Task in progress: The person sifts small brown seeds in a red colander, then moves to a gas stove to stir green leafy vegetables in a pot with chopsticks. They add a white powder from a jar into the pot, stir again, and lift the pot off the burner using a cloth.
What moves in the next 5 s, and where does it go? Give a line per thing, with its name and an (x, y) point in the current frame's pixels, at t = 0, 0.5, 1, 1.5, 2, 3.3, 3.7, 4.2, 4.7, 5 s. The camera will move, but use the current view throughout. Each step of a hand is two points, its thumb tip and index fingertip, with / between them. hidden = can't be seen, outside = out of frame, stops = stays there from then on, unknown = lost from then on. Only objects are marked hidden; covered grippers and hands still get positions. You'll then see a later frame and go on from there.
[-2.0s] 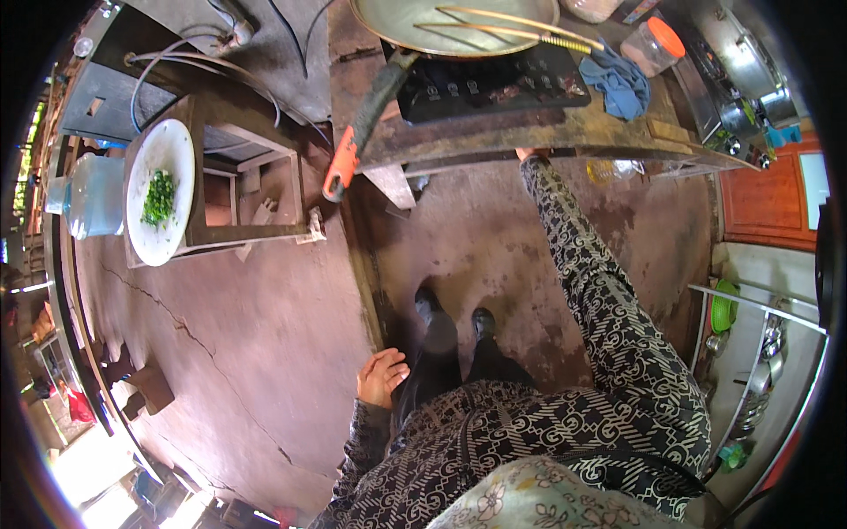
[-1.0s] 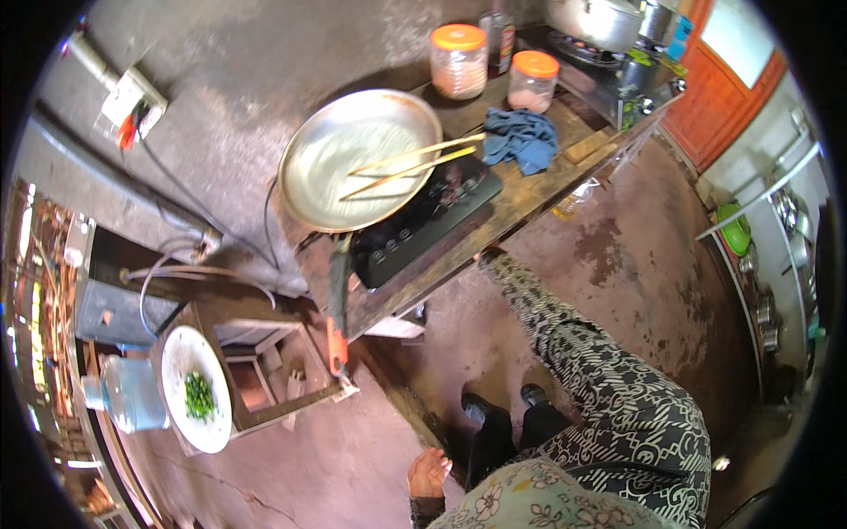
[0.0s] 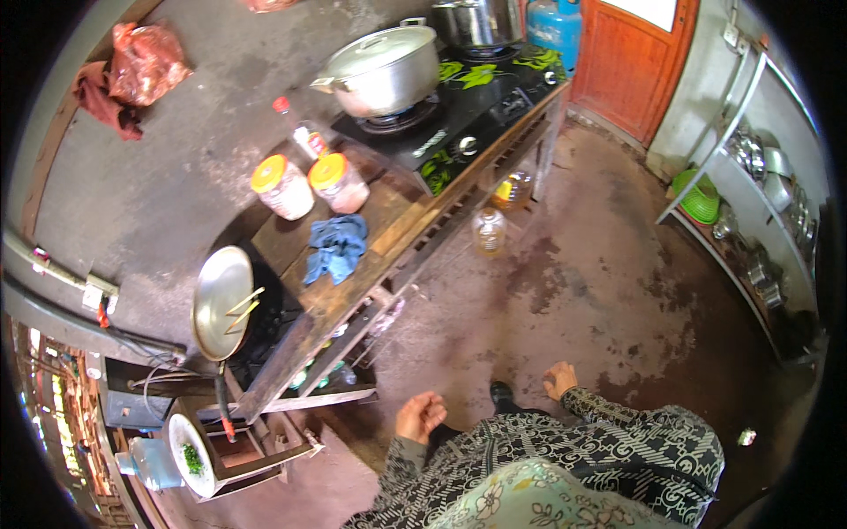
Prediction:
steel pot lid: hidden outside outside outside outside outside outside (431, 15) (382, 5) (382, 5)
pair of wooden chopsticks: (244, 309) (244, 309) (244, 309) (244, 309) (244, 309) (244, 309) (244, 309) (244, 309) (281, 230) (268, 218)
left hand: (423, 398)/(431, 394) (382, 238)/(381, 233) (377, 187)/(374, 183) (377, 171)/(377, 174) (386, 167)/(385, 174) (382, 173)/(383, 179) (383, 190)/(383, 192) (402, 156)/(400, 156) (290, 190)/(314, 177) (310, 154)/(322, 153)
right hand: (544, 386)/(544, 375) (537, 292)/(537, 282) (484, 124)/(484, 119) outside outside outside outside outside outside outside

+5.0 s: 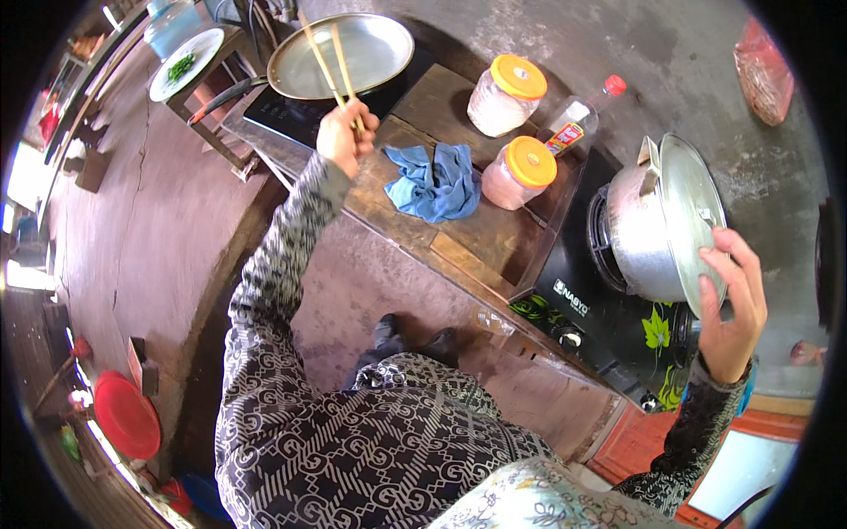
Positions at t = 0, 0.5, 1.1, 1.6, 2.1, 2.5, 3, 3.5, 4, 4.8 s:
pair of wooden chopsticks: (333, 71) (488, 198) (787, 263) (722, 214) (777, 273) (752, 262) (736, 250) (775, 288) (757, 264) (759, 245)
left hand: (352, 102)/(365, 117) (489, 251)/(478, 278) (519, 285)/(503, 308) (478, 300)/(464, 322) (390, 311)/(387, 325) (403, 314)/(399, 325) (407, 317)/(404, 325) (407, 319)/(404, 324) (409, 319)/(407, 322) (414, 324)/(414, 321)
right hand: (710, 276)/(709, 254) (508, 241)/(505, 217) (792, 292)/(787, 288) (733, 213)/(725, 213) (782, 273)/(774, 272) (748, 251)/(742, 247) (743, 246)/(732, 239) (774, 284)/(767, 280) (768, 254)/(758, 248) (775, 236)/(767, 235)

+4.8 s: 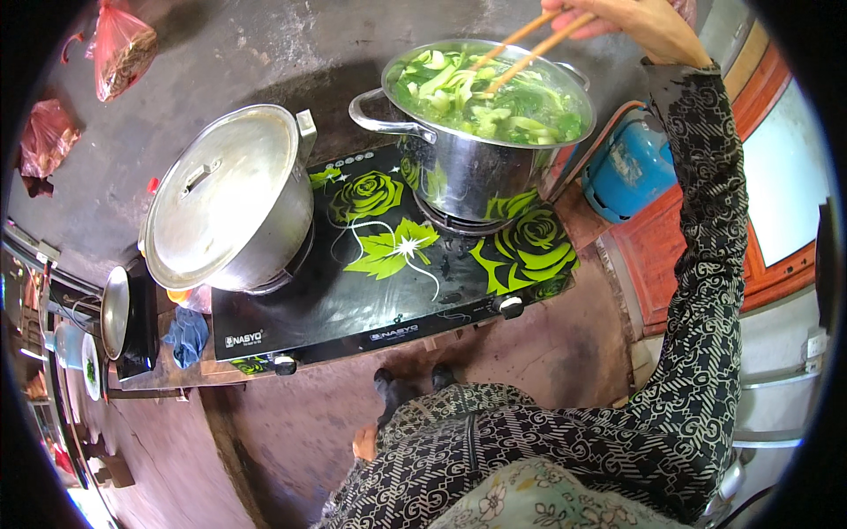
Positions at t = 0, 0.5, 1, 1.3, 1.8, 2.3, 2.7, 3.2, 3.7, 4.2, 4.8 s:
pair of wooden chopsticks: (536, 44) (530, 49) (524, 56) (519, 61) (450, 34) (446, 99) (424, 29) (434, 25) (495, 27) (500, 53) (583, 48)
clear plastic jar of white powder: (196, 299) (196, 299) (196, 299) (196, 299) (196, 299) (196, 299) (196, 299) (196, 299) (196, 299) (196, 299) (172, 393)
orange jar lid: (177, 294) (177, 294) (177, 294) (177, 294) (177, 294) (177, 294) (177, 294) (177, 294) (177, 294) (177, 294) (155, 388)
black and silver stove knob: (511, 307) (511, 307) (463, 295) (472, 308) (482, 310) stops
left hand: (378, 427)/(379, 423) (486, 339)/(482, 331) (478, 310)/(458, 329) (486, 316)/(478, 338) (496, 312)/(480, 319) (483, 345)/(465, 354) (427, 376)/(420, 386) (396, 385)/(391, 398) (276, 401)/(289, 411) (198, 373)/(177, 380) (226, 319)/(177, 327)
right hand: outside/(548, 9) (475, 72)/(469, 77) unknown

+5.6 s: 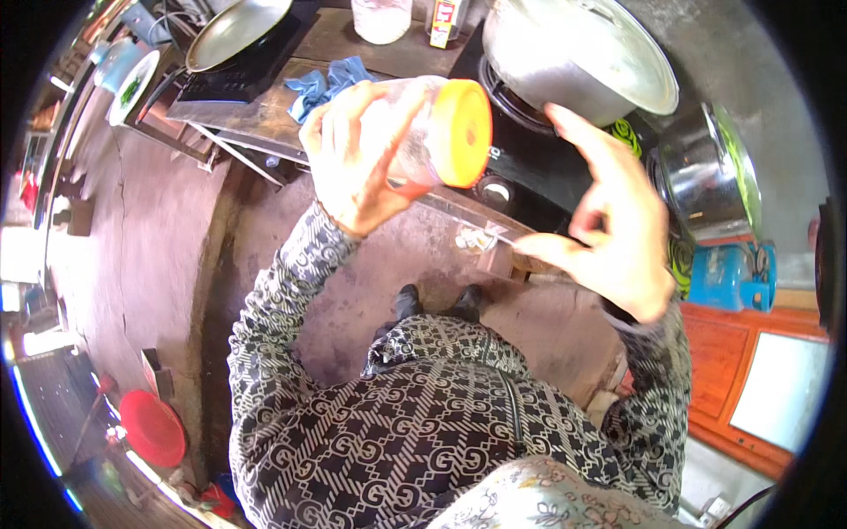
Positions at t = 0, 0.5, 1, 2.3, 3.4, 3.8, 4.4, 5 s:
pair of wooden chopsticks: hidden hidden (659, 262) (611, 259) hidden hidden (647, 186) (649, 212)
clear plastic jar of white powder: (408, 132) (559, 178) (566, 209) (563, 184) (570, 178) (569, 169) (562, 152) (578, 157)
orange jar lid: (461, 132) (616, 202) (604, 243) (580, 116) (571, 105) (569, 96) (555, 91) (565, 101)
white plastic spoon: hidden (532, 165) (541, 198) (529, 142) (529, 159) (534, 167) (536, 155) (544, 168)
left hand: (428, 175)/(427, 99) (525, 182)/(502, 99) (495, 150)/(560, 175) (496, 86)/(545, 105) (504, 86)/(542, 93) (499, 85)/(538, 90) (493, 80)/(534, 94) (522, 84)/(562, 113)
right hand: (547, 242)/(583, 132) (580, 241)/(620, 154) (604, 275)/(647, 165) (600, 232)/(535, 184) (583, 228)/(578, 202) (600, 211)/(596, 187) (617, 178)/(619, 165) (599, 173)/(588, 164)

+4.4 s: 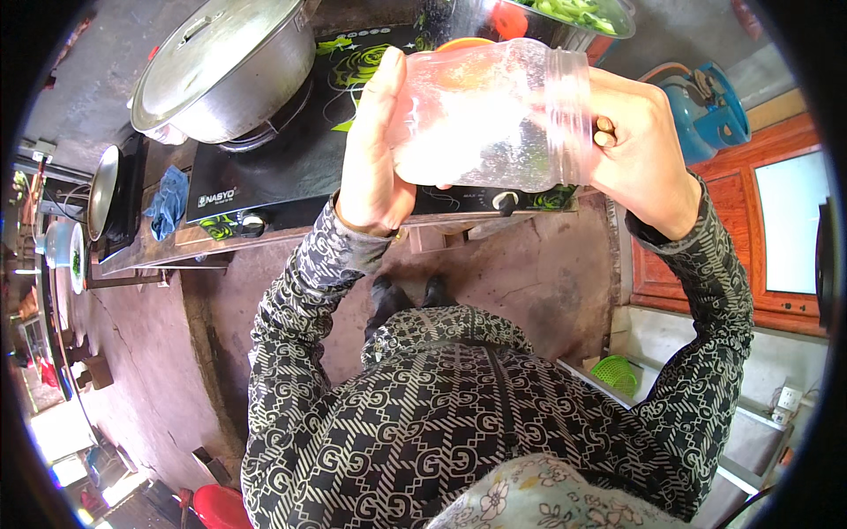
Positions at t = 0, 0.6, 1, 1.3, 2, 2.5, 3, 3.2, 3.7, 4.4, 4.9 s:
pair of wooden chopsticks: (605, 132) (613, 164) (618, 187) (653, 115) (677, 73) (687, 51) (718, 89) (727, 102) (744, 128) (741, 105) (762, 99)
clear plastic jar of white powder: (487, 116) (513, 116) (515, 105) (483, 56) (413, 21) outside outside outside (717, 11) outside outside
orange jar lid: (466, 46) (487, 55) (473, 40) (453, 11) outside outside hidden outside outside outside outside
white plastic spoon: (463, 126) (472, 139) (481, 121) (544, 33) outside outside outside outside (698, 8) (695, 4) (717, 2)
left hand: (386, 55)/(446, 56) (420, 49)/(485, 70) (409, 44)/(477, 53) (343, 25)/(434, 24) (299, 22)/(386, 15) outside unknown
right hand: (566, 130)/(566, 114) (539, 130)/(526, 121) (562, 102)/(536, 97) (599, 22)/(569, 19) outside outside outside outside (722, 30)/(705, 19) (727, 27)/(712, 14) unknown

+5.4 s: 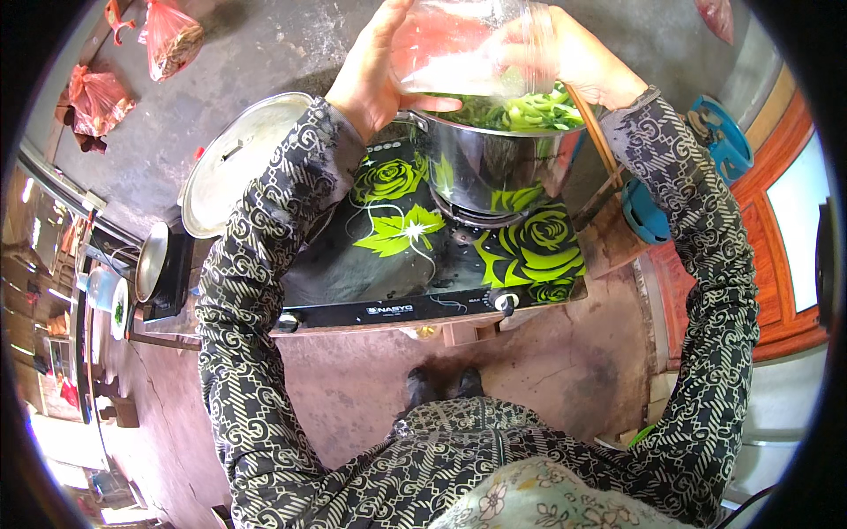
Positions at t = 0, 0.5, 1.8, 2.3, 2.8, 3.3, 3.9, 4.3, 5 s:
pair of wooden chopsticks: (594, 132) (596, 120) (613, 104) (597, 118) (579, 134) (570, 135) (541, 42) (428, 75) hidden
clear plastic jar of white powder: (471, 48) (449, 45) (364, 75) (455, 77) (465, 55) (461, 52) (295, 40) (240, 126) (294, 371)
orange jar lid: (434, 40) (413, 36) (358, 66) (415, 68) (419, 55) (415, 50) (269, 34) (265, 131) (297, 322)
white plastic spoon: (490, 41) (481, 58) (520, 1) (479, 38) (437, 82) (440, 80) (419, 27) (297, 49) (290, 369)
left hand: outside/(469, 13) outside/(452, 12) (276, 88)/(334, 59) (362, 20)/(444, 42) outside/(465, 27) outside/(457, 24) (219, 19)/(265, 11) (163, 146)/(215, 114) (234, 312)/(284, 294)
right hand: (475, 40)/(468, 39) (531, 44)/(519, 41) (573, 9)/outside (467, 84)/(453, 68) (489, 54)/(470, 50) (487, 49)/(465, 49) (470, 0)/(457, 2) (345, 15)/(333, 9) (317, 387)/(276, 286)

